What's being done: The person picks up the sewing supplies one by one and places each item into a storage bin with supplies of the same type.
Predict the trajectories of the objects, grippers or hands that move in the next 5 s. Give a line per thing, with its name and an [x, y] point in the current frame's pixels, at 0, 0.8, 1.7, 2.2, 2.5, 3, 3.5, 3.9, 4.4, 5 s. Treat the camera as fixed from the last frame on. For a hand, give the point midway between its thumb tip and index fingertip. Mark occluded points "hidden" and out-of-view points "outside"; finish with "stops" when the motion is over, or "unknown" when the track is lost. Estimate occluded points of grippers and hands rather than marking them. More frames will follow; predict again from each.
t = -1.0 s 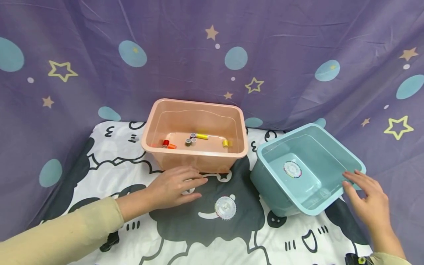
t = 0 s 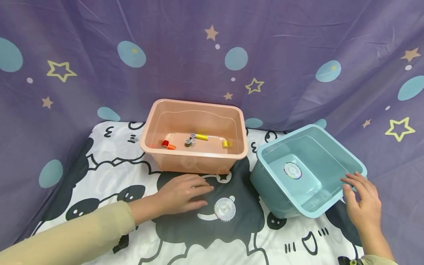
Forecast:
left hand: [205, 197] [216, 205] [222, 207] [222, 207] [221, 207] [222, 208] stops

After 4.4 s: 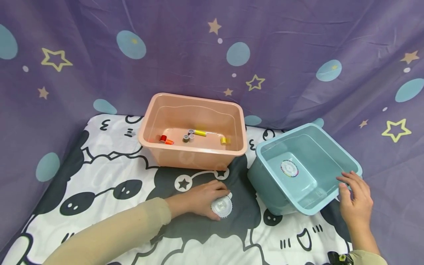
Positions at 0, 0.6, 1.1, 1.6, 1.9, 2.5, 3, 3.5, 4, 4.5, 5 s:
white round wheel of sewing pins: [222, 206] [222, 207] [223, 207] [223, 207] [223, 208] [224, 208] [225, 201] [228, 188] [238, 176] [247, 163] [258, 152]
left hand: [220, 206] [220, 208] [222, 205] [221, 208] [221, 209] [222, 209] [223, 201] [227, 188] [237, 178] [246, 164] [258, 155]

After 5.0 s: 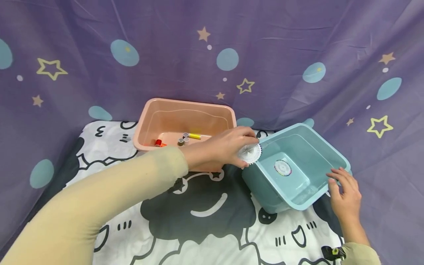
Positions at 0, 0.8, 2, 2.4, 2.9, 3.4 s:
white round wheel of sewing pins: [250, 152] [271, 144] [292, 155] [289, 161] [286, 165] [268, 169]
left hand: [249, 154] [270, 146] [288, 157] [284, 162] [280, 165] [280, 163]

